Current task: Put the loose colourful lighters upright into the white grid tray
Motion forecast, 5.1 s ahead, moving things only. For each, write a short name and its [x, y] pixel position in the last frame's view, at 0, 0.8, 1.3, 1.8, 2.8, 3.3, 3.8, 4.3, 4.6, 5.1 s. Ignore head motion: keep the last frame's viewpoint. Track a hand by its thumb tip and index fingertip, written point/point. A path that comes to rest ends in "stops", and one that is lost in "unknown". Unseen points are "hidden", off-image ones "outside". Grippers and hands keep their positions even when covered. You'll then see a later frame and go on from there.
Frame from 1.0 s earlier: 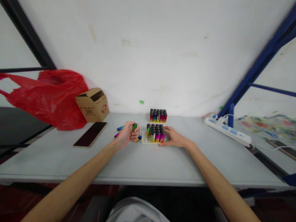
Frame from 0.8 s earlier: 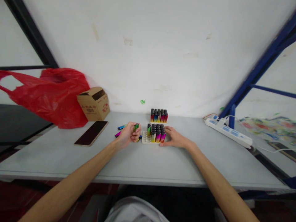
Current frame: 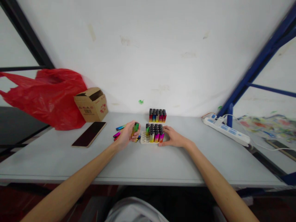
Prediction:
green-yellow lighter: [136, 128] [148, 132] [147, 133] [147, 133] [147, 133] [147, 133] [147, 133] hidden hidden hidden
blue-yellow lighter: [121, 128] [121, 128] [121, 128] [124, 127] [135, 128] [136, 129] [144, 132] [148, 134] stops
left hand: [137, 123]/[139, 129] [148, 133]/[149, 130] [125, 124]/[124, 124] [121, 129]/[120, 129] [137, 121]/[139, 130] [138, 125]/[137, 133] [146, 130]/[146, 131] [148, 136]/[150, 132] [135, 124]/[135, 122] [122, 138]/[124, 133]

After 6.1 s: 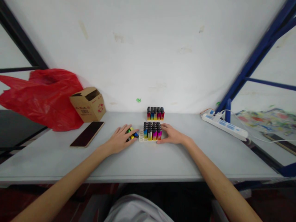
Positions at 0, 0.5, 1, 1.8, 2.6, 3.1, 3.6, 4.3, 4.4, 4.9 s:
magenta-yellow lighter: [120, 133] [119, 130] [114, 122] [132, 129] [135, 129] [146, 134] stops
green-yellow lighter: [131, 134] [127, 128] [127, 128] [127, 128] [127, 128] [127, 128] [127, 128] [127, 128] [126, 126] [129, 126]
blue-yellow lighter: [135, 133] [130, 129] stops
left hand: [136, 139]/[138, 130] [127, 135]/[125, 119] [113, 117]/[118, 122] [135, 120]/[136, 130] [137, 123]/[138, 128] [146, 134]/[147, 131] [146, 135]/[144, 129] [131, 132]/[129, 121] [130, 129]/[128, 120] [134, 127]/[133, 118]

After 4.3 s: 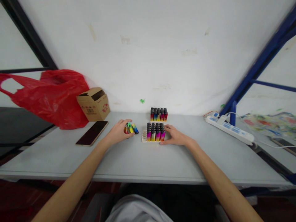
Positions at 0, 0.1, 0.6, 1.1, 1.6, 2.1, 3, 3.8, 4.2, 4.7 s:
green-yellow lighter: [130, 128] [129, 126] [133, 126] [138, 130] [135, 129] [139, 126] [144, 129] stops
blue-yellow lighter: [135, 129] [135, 129] [135, 129] [135, 129] [135, 129] [135, 129] [135, 129] [134, 121] [137, 122] [133, 122]
left hand: [134, 132]/[132, 122] [133, 130]/[131, 121] [137, 127]/[136, 118] [142, 126]/[143, 129] [137, 126]/[135, 134] [143, 125]/[142, 125] [144, 130]/[146, 128] [138, 124]/[138, 121] [139, 122]/[141, 121] [141, 121]/[138, 126]

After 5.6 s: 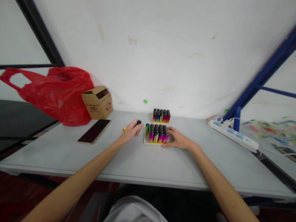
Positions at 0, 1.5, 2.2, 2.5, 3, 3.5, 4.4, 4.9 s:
blue-yellow lighter: [138, 124] [145, 130] [147, 131] [147, 131] [147, 131] [147, 131] hidden hidden
red-yellow lighter: [124, 129] [124, 129] [124, 129] [127, 134] [133, 124] [133, 128] [147, 132] [147, 133]
left hand: [144, 123]/[139, 127] [149, 132]/[149, 131] [133, 127]/[138, 121] [124, 136]/[131, 131] [139, 126]/[135, 125] [136, 124]/[133, 131] [147, 132]/[148, 129] [147, 133]/[149, 130]

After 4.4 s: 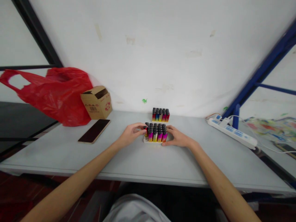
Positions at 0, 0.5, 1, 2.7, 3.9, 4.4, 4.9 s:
white grid tray, partly filled with lighters: [155, 136] [155, 136] [156, 135] [161, 124] [158, 136] [158, 136] [172, 124]
white grid tray full of lighters: [160, 116] [160, 116] [160, 116] [160, 116] [159, 123] [149, 126] [136, 133]
right hand: [162, 146]/[160, 131] [162, 146]/[160, 131] [162, 144]/[160, 132] [174, 106]/[167, 107] [174, 118]/[172, 118] [162, 126]/[163, 121] [176, 116]/[173, 114]

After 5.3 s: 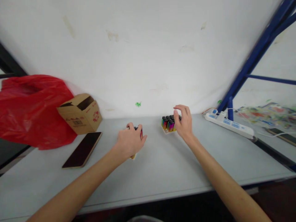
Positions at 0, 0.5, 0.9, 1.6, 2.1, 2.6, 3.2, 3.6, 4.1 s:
white grid tray full of lighters: [134, 142] [125, 142] [122, 143] [127, 143] [126, 144] [130, 144] [134, 143] [132, 143] [135, 141]
bunch of colourful lighters: hidden hidden hidden [124, 134] [115, 140] [117, 140] [108, 163] stops
bunch of colourful lighters: hidden hidden hidden hidden hidden hidden [131, 140] [122, 142] [119, 142]
left hand: [145, 133]/[139, 128] [135, 128]/[130, 129] [124, 129]/[122, 133] [127, 132]/[129, 129] [115, 132]/[117, 137] [118, 131]/[122, 133] [132, 136]/[137, 132] [123, 135]/[125, 136] [115, 136]/[122, 135]
right hand: [174, 112]/[171, 109] [124, 161]/[134, 127] [119, 159]/[126, 125] [122, 163]/[128, 124] [127, 161]/[131, 126] [131, 160]/[132, 126] [131, 159]/[132, 125] [132, 159]/[133, 126] [134, 153]/[135, 126]

